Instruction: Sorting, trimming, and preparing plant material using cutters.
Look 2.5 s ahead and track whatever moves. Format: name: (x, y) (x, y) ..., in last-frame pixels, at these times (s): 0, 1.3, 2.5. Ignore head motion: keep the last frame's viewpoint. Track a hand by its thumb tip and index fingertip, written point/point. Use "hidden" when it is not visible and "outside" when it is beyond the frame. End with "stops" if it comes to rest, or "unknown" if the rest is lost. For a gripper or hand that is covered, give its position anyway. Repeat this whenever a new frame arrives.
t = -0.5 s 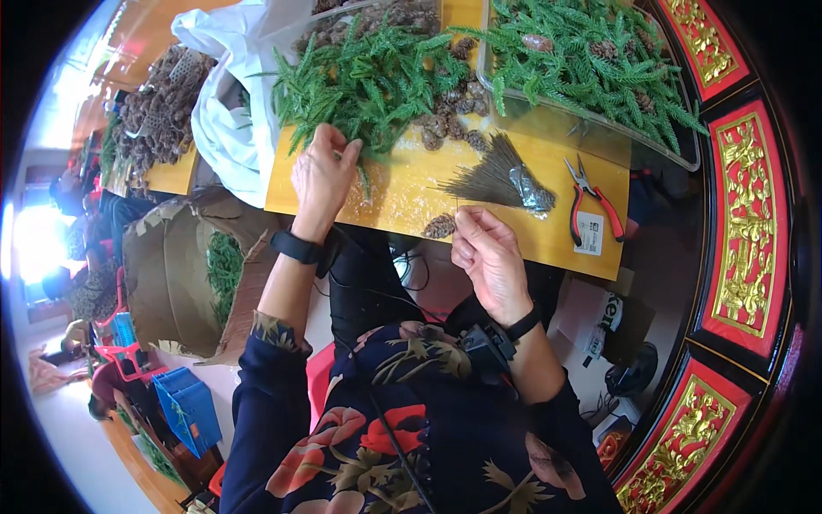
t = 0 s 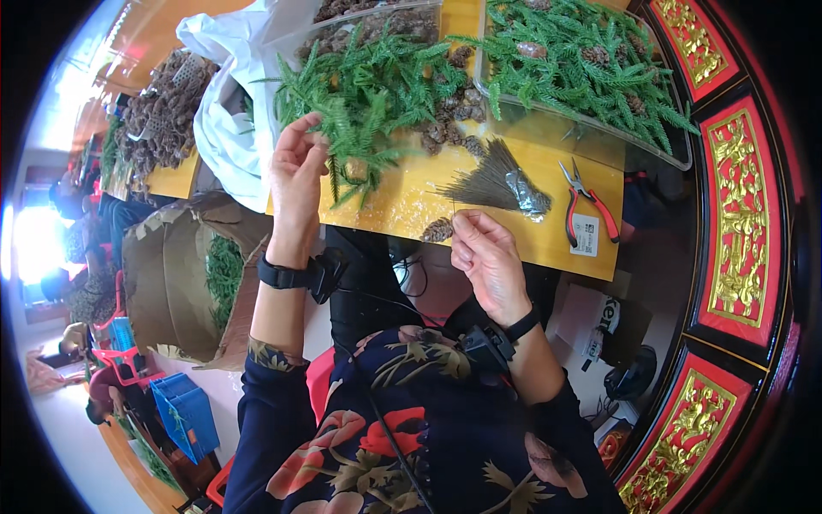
small brown pine cone on wire: (437, 230) (458, 230) hidden
green artificial pine sprig: (339, 135) (466, 195) (463, 226)
left hand: (327, 141)/(320, 118) (451, 211)/(441, 200) (444, 213)/(455, 203)
right hand: (461, 221)/(453, 220) (477, 219)/(477, 217) (476, 229)/(484, 223)

